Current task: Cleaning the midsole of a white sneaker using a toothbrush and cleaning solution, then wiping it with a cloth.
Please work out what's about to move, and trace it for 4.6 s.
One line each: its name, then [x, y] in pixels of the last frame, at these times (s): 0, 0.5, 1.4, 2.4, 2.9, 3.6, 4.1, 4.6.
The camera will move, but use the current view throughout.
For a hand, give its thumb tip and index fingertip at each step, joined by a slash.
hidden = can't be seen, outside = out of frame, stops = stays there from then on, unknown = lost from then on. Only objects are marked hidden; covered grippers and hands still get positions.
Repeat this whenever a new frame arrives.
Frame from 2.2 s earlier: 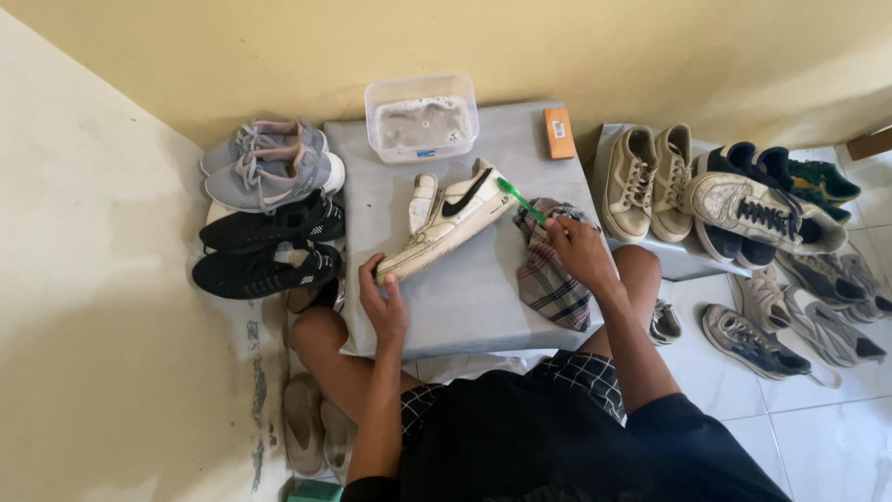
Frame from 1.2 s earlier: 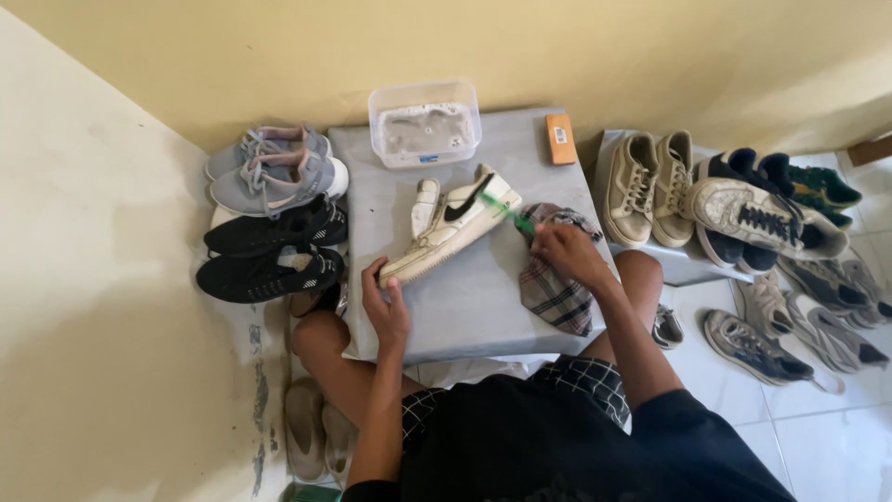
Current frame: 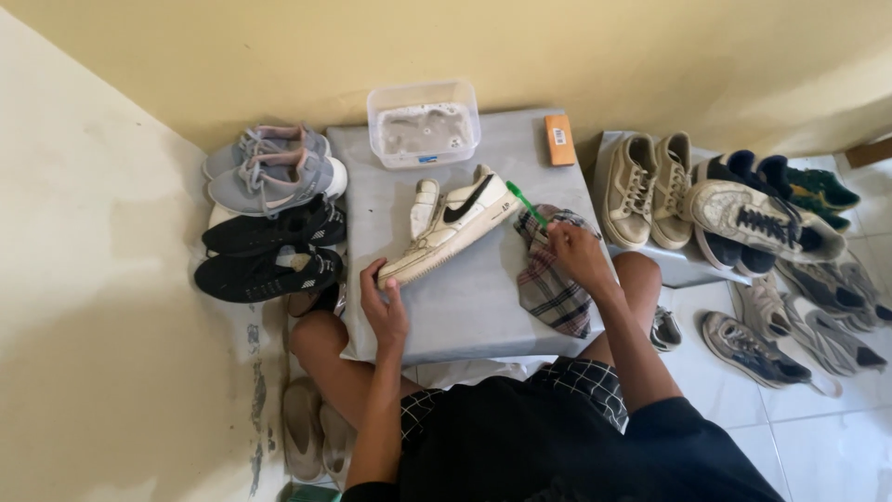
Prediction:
white sneaker with black swoosh: [453, 227] [450, 229] [450, 227] [461, 218] [474, 213] stops
left hand: [388, 278]/[385, 260] [387, 279]/[384, 261] [389, 276]/[385, 259] [401, 261]/[401, 244] [433, 263]/[411, 239] stops
right hand: [551, 232]/[551, 247] [543, 219]/[544, 242] [533, 223]/[535, 240] [550, 225]/[547, 240] [560, 219]/[551, 239] [555, 236]/[548, 238] [552, 230]/[542, 236] [542, 228]/[536, 245]

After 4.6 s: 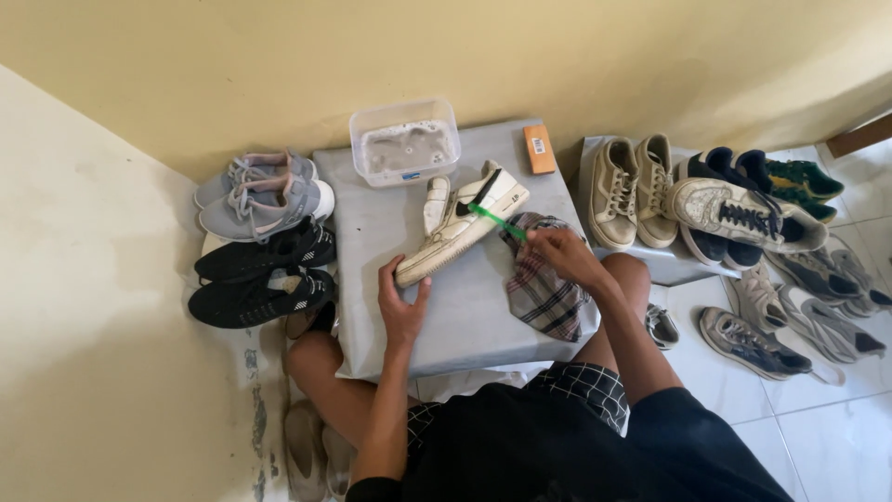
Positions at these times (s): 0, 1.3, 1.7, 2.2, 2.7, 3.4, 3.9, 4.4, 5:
green toothbrush: [506, 226] [502, 250] [511, 237] [528, 233] [531, 239] [506, 258] [506, 257] [534, 228] [519, 238]
right hand: [531, 234]/[527, 251] [525, 261]/[524, 276] [531, 250]/[524, 263] [548, 249]/[541, 261] [551, 258]/[544, 267] [535, 274]/[527, 281] [529, 269]/[524, 282] [554, 249]/[546, 261] [543, 258]/[535, 263]

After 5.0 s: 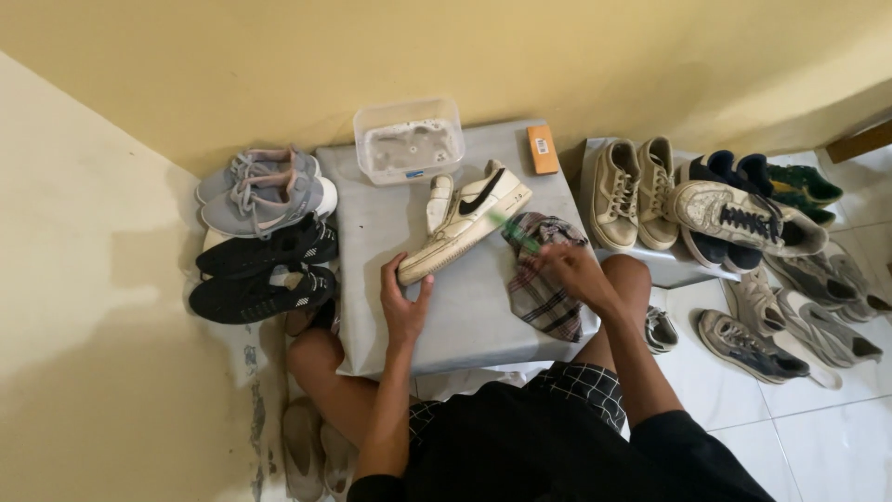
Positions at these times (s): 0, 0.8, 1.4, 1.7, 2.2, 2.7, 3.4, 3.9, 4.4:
green toothbrush: [521, 237] [530, 226] [531, 222] [542, 221] [531, 228] [530, 228] [524, 223] [524, 223] [534, 221]
right hand: [544, 258]/[537, 263] [548, 253]/[538, 263] [553, 246]/[545, 236] [567, 244]/[551, 226] [555, 247]/[543, 234] [548, 247]/[539, 234] [536, 247]/[531, 230] [538, 243]/[530, 228] [550, 245]/[543, 230]

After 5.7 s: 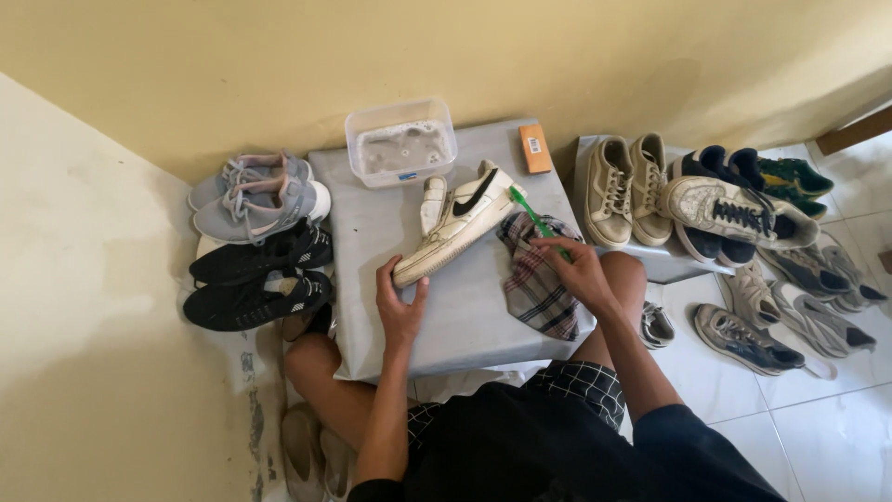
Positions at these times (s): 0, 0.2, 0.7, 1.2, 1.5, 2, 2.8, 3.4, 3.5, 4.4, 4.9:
green toothbrush: [538, 220] [551, 203] [532, 223] [514, 237] [500, 251] [516, 241] [529, 229] [505, 236] [513, 236] [544, 217] [535, 230]
right hand: [541, 254]/[532, 244] [571, 229]/[565, 201] [554, 240]/[542, 232] [537, 256]/[528, 248] [524, 261]/[514, 255] [534, 263]/[527, 254] [542, 244]/[534, 235] [529, 254]/[519, 247] [534, 251]/[526, 246] [564, 237]/[552, 225] [565, 239]/[551, 241]

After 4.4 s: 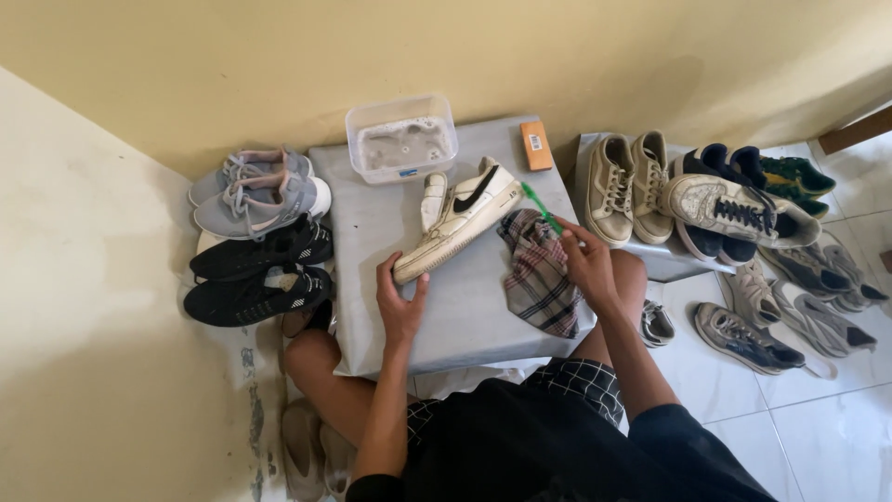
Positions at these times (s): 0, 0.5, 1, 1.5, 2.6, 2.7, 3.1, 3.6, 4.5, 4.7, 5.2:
green toothbrush: [546, 213] [537, 226] [538, 230] [546, 209] [515, 229] [503, 233] [528, 214] [523, 234] [535, 238] [533, 240] [539, 233]
right hand: [566, 233]/[554, 221] [567, 236]/[553, 237] [568, 240]/[552, 242] [571, 228]/[558, 214] [540, 246]/[529, 241] [531, 246]/[518, 236] [545, 232]/[533, 215] [544, 258]/[534, 256] [559, 257]/[548, 245] stops

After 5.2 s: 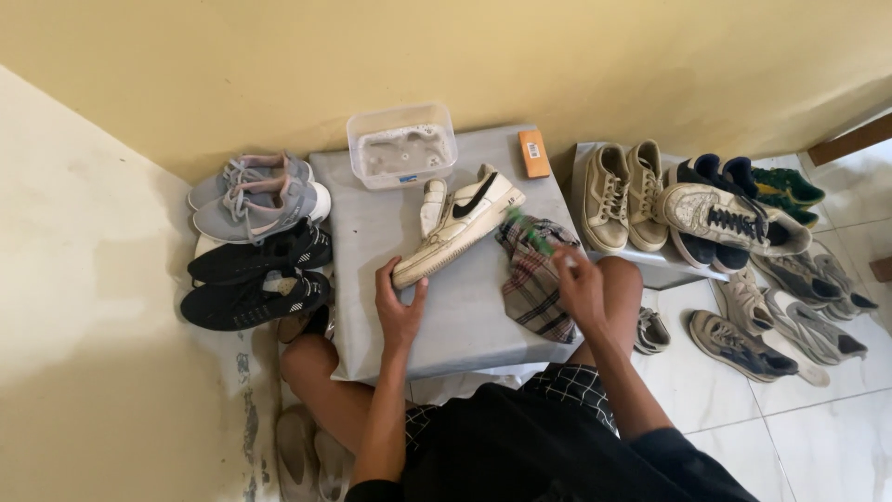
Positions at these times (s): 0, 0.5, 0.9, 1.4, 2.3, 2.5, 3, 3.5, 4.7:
green toothbrush: [537, 240] [525, 235] [550, 212] [509, 241] [483, 268] [497, 249] [438, 286] [422, 292] [427, 285]
left hand: [426, 279]/[400, 257] [428, 279]/[401, 258] [426, 280]/[399, 258] [427, 280]/[400, 259] [428, 282]/[400, 260] [426, 280]/[398, 260] [425, 280]/[397, 258] [426, 280]/[395, 257] [426, 284]/[367, 259]
right hand: [556, 258]/[549, 250] [553, 250]/[547, 248] [570, 225]/[558, 223] [539, 254]/[530, 252] [506, 292]/[497, 285] [517, 273]/[502, 262] [466, 297]/[447, 287] [451, 304]/[433, 294] [458, 296]/[440, 287]

